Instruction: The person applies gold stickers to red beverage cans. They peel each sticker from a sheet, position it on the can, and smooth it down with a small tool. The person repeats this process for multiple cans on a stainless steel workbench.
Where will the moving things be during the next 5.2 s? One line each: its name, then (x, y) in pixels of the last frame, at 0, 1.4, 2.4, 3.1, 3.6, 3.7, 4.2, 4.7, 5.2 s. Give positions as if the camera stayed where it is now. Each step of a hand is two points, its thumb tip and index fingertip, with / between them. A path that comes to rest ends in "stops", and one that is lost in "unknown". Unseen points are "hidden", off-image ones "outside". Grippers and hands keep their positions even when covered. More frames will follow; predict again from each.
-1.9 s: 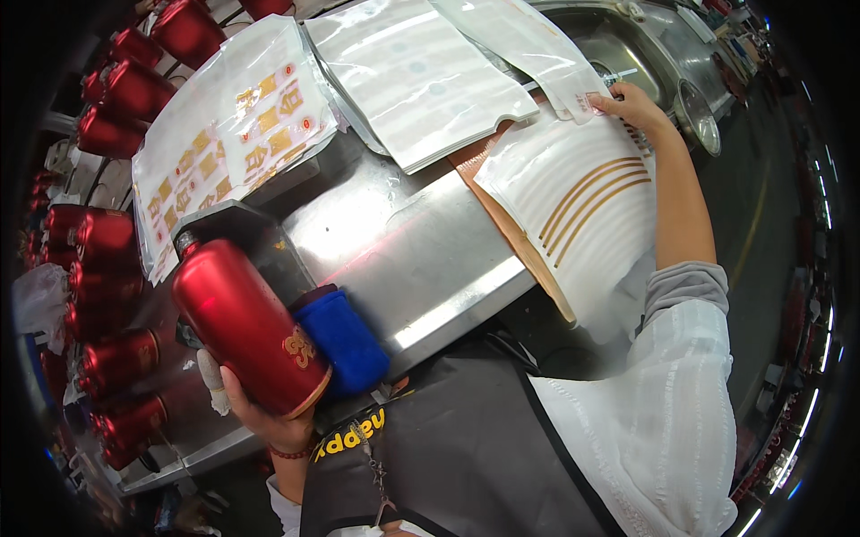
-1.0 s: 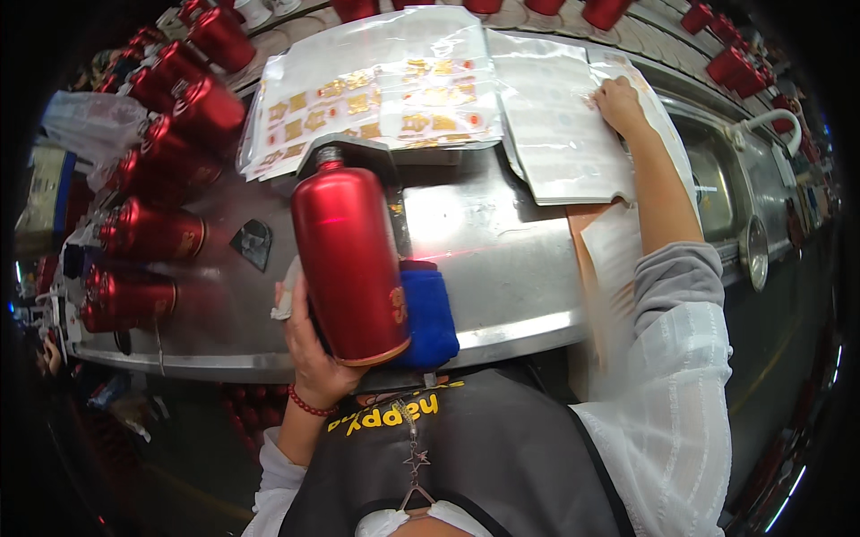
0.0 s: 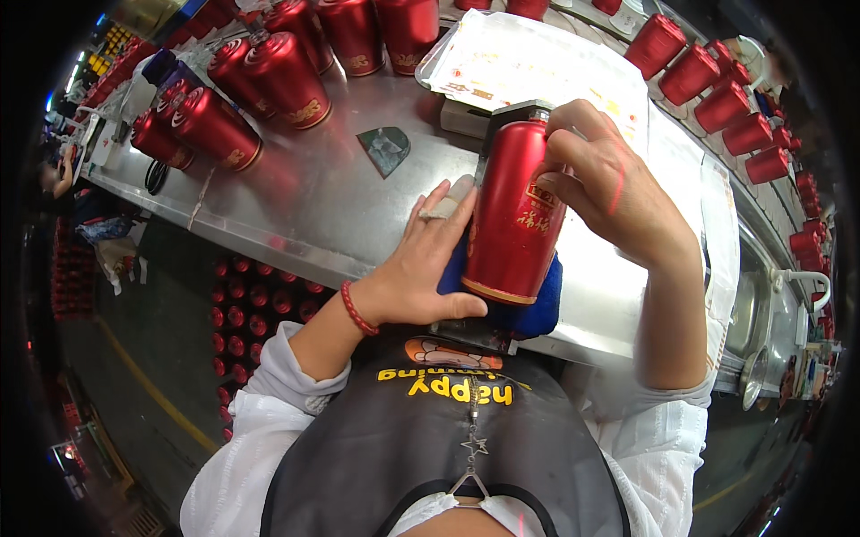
red bottle with gold base ring: (517, 211) (518, 211) (520, 208) (520, 206) (517, 210) (519, 210) (520, 213) (525, 208) (356, 72)
dark green scraper: hidden hidden hidden (600, 244) (535, 218) (566, 122) (578, 234) (597, 295) (689, 228)
square gold text sticker: (539, 208) (537, 194) (537, 191) (541, 187) (542, 189) (542, 189) (542, 189) (546, 188) (377, 74)
left hand: (493, 296)/(473, 183) (524, 195)/(489, 136) (520, 207)/(484, 136) (498, 287)/(533, 221) (457, 312)/(480, 252) (453, 309)/(477, 252) (534, 207)/(559, 174) (554, 111)/(554, 129) (328, 3)/(333, 5)
right hand: (551, 179)/(557, 167) (545, 241)/(553, 184) (557, 234)/(566, 183) (580, 242)/(593, 230) (532, 208)/(531, 191) (549, 157)/(550, 141) (565, 234)/(578, 216) (578, 304)/(594, 280) (707, 218)/(708, 187)

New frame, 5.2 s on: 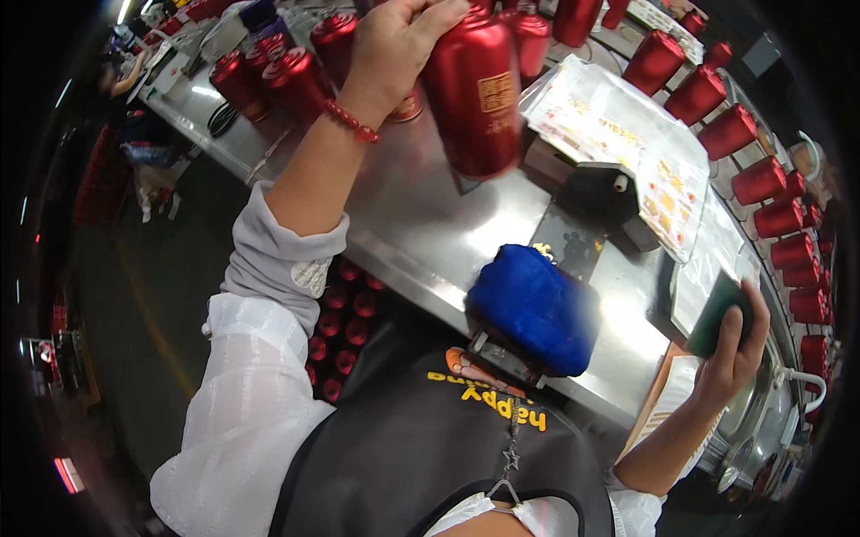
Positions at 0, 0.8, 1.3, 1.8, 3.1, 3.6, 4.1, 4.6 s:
red embossed bottle: hidden (709, 118) (643, 265) (585, 262) stops
left hand: (465, 15)/(465, 17) (491, 57)/(481, 27) (670, 225)/(682, 213) (610, 229)/(604, 227) (542, 341)/(555, 230) (544, 345)/(558, 228) (596, 278)/(574, 193) (587, 252)/(575, 195)
right hand: (734, 310)/(742, 283) (729, 100)/(737, 106) (752, 199)/(733, 177) (702, 229)/(696, 210) (737, 244)/(742, 248) (636, 228)/(648, 225) (624, 219)/(636, 212) (621, 214)/(634, 209)

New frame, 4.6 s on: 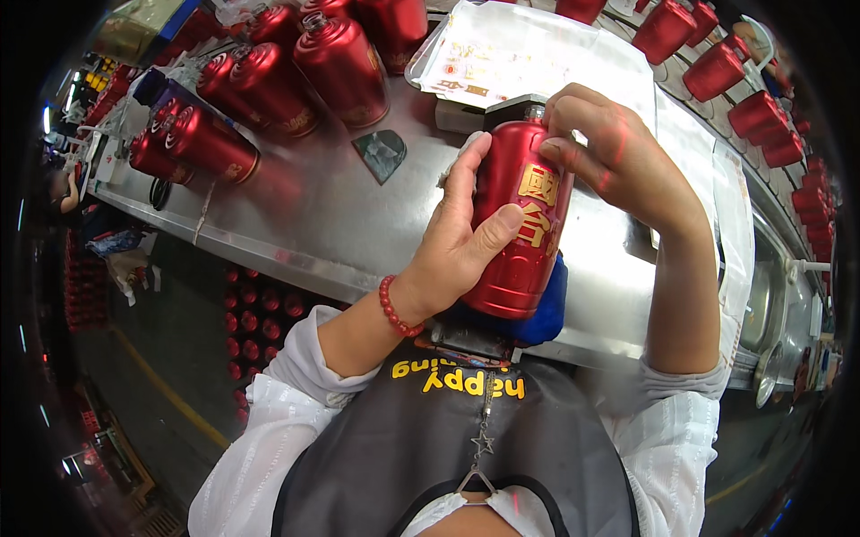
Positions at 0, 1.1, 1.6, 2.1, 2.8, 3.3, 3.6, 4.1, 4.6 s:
large gold character sticker: (536, 201) (533, 202) (531, 204) (533, 204) (531, 207) (530, 210) (528, 209) (526, 213) (525, 228)
left hand: (512, 205)/(490, 145) (511, 205)/(489, 146) (502, 196)/(489, 144) (515, 209)/(488, 149) (524, 182)/(490, 135) (519, 165)/(494, 128) (523, 152)/(504, 125) (523, 123)/(539, 105) (531, 203)/(551, 176)
right hand: (545, 148)/(560, 137) (541, 145)/(557, 132) (537, 143)/(555, 131) (537, 147)/(559, 137) (539, 137)/(558, 132) (565, 172)/(585, 134) (551, 171)/(569, 140) (568, 173)/(571, 150) (598, 140)/(597, 112)

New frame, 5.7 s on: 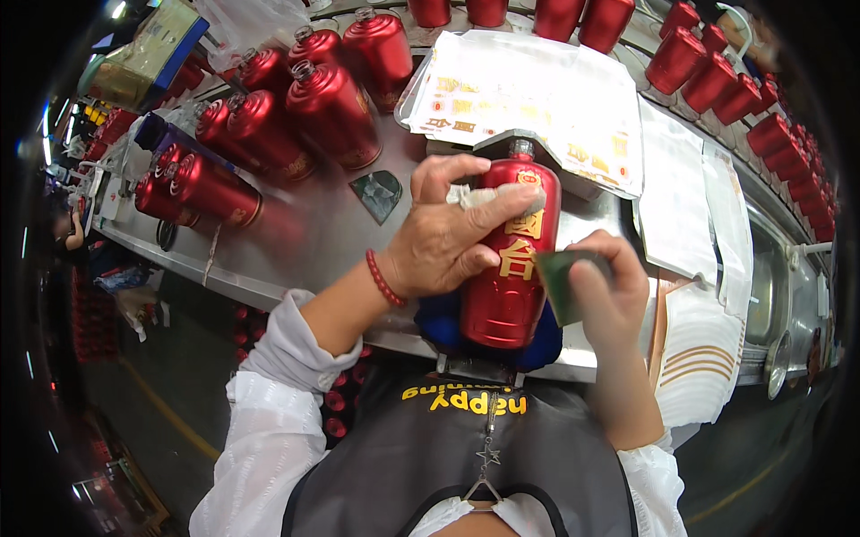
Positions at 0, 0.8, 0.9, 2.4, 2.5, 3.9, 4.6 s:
dark green scraper: (570, 279) (574, 252) (540, 274) hidden hidden hidden hidden
wide white cover sheet: (675, 191) (675, 191) (675, 191) (657, 207) (657, 208) (698, 211) (699, 443)
left hand: (507, 266)/(528, 198) (500, 342)/(472, 239) (498, 338)/(464, 233) (446, 333)/(458, 268) (447, 332)/(458, 268) (460, 315)/(461, 231) (444, 300)/(446, 211)
right hand: (569, 268)/(567, 255) (559, 254)/(574, 239) (544, 291)/(552, 275) (699, 154)/(699, 151) (699, 153)/(699, 151) (732, 201)/(735, 195) (703, 455)/(698, 457)

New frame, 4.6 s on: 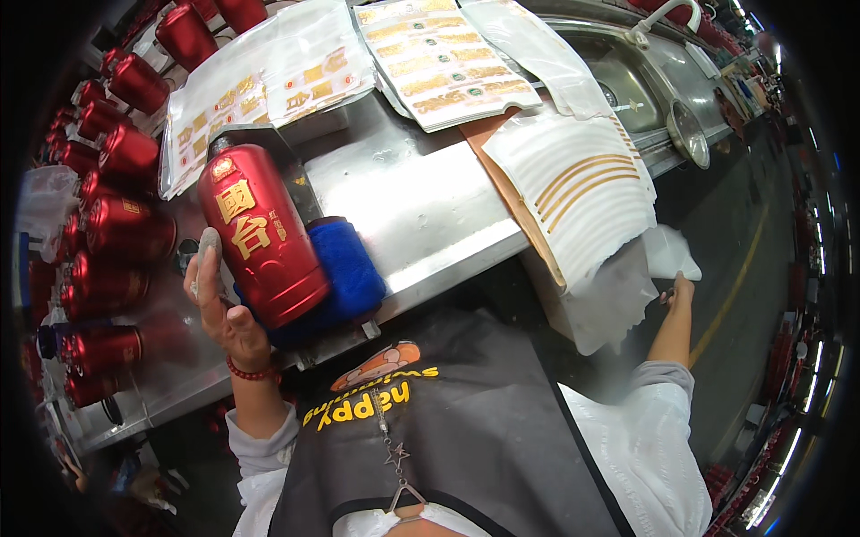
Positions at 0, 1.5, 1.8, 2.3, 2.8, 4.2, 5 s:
red embossed bottle: (262, 235) (262, 235) (262, 235) (262, 235) (258, 234) (278, 253) (273, 246)
dark green scraper: hidden hidden (739, 148) (683, 278) hidden hidden hidden
large gold character sticker: (243, 217) (243, 217) (243, 217) (243, 217) (242, 220) (262, 260) (255, 247)
gold band sticker with green seal: hidden hidden hidden hidden (403, 9) (426, 16) (410, 4)
narrow white cover sheet: (544, 54) outside (679, 102) (671, 264) hidden hidden hidden
left hand: (238, 315)/(208, 244) (240, 314)/(209, 254) (231, 312)/(203, 248) (226, 312)/(196, 249) (303, 322)/(214, 242) (324, 319)/(223, 268) (327, 316)/(221, 261)
right hand: (681, 261)/(677, 265) outside (757, 126)/(752, 120) (700, 262)/(702, 261) (559, 57)/(540, 49) (454, 13)/(477, 7) (524, 32)/(528, 29)

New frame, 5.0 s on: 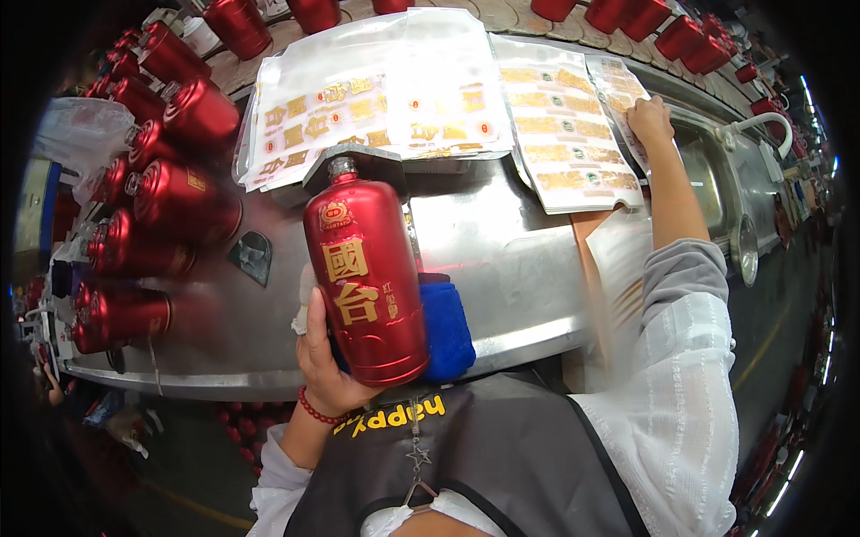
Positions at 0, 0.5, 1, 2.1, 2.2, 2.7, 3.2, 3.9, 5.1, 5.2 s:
gold band sticker with green seal: (555, 57) (575, 58) (356, 389) (387, 329) (389, 327) (386, 329) (389, 325) (401, 321) stops
left hand: (402, 359)/(310, 288) (317, 309)/(312, 243) (337, 347)/(338, 345) (345, 326)/(341, 329) (347, 325)/(342, 326) (331, 334)/(318, 269) (367, 347)/(319, 249) (383, 350)/(327, 256) (392, 351)/(327, 255) (390, 359)/(324, 256)
right hand: (634, 107)/(636, 104) (605, 32)/(617, 33) (529, 333)/(558, 310) (462, 293)/(475, 300) (461, 292)/(474, 298) (454, 293)/(454, 241) (422, 322)/(434, 234) (421, 334)/(430, 240) stops

